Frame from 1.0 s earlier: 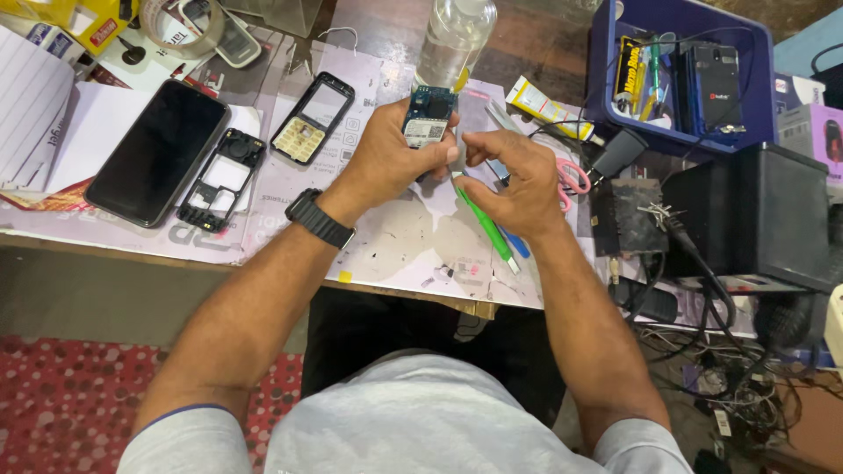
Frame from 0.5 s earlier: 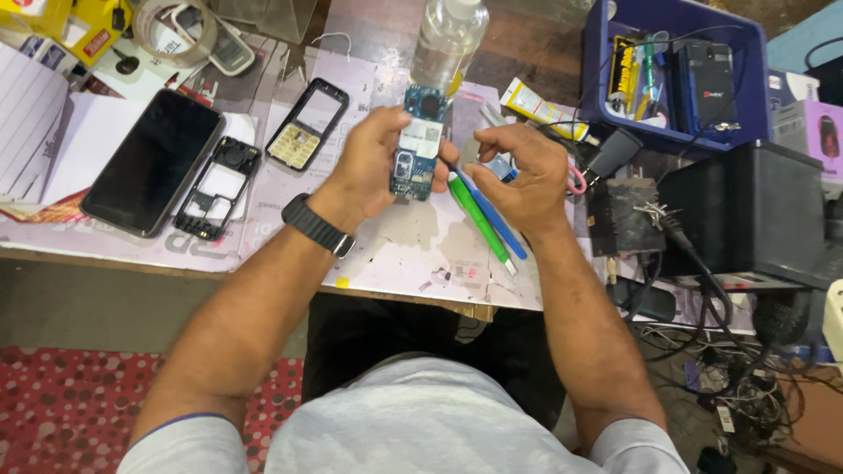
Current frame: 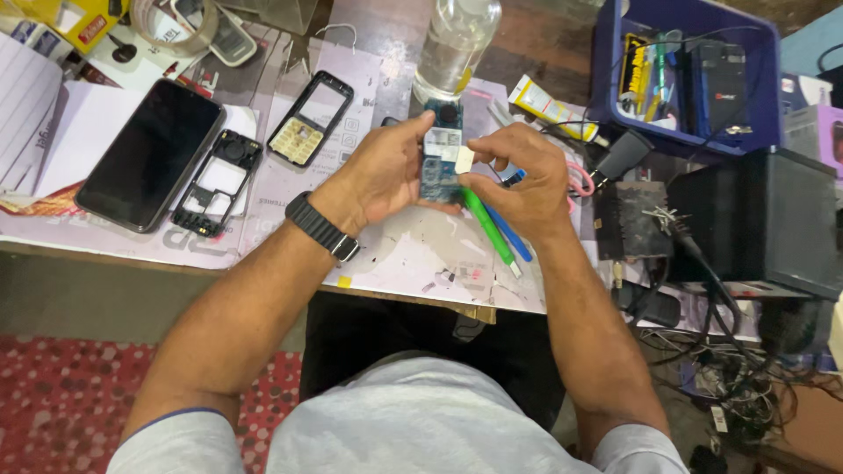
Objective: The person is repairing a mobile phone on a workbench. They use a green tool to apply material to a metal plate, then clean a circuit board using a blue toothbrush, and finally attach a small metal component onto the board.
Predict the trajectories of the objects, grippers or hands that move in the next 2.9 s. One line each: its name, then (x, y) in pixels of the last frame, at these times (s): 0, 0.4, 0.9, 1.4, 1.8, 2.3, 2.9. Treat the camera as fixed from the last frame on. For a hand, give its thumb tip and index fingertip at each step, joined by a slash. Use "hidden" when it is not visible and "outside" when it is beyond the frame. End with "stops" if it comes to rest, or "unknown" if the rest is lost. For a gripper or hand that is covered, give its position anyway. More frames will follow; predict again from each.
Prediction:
blue phone circuit board: (441, 151) (454, 142) (445, 139) (438, 124) (436, 125) (440, 136) (458, 139)
small metal plate: (464, 159) (449, 173) (489, 149) (473, 154) (465, 163) (486, 148) (452, 166)
left hand: (427, 114)/(459, 132) (438, 158)/(470, 128) (441, 156)/(460, 122) (456, 155)/(450, 120) (455, 155)/(446, 124) (427, 128)/(455, 120) (442, 152)/(466, 140)
right hand: (463, 182)/(472, 143) (453, 191)/(455, 160) (492, 166)/(498, 120) (483, 160)/(487, 146) (471, 183)/(462, 143) (486, 169)/(498, 134) (451, 185)/(456, 151)

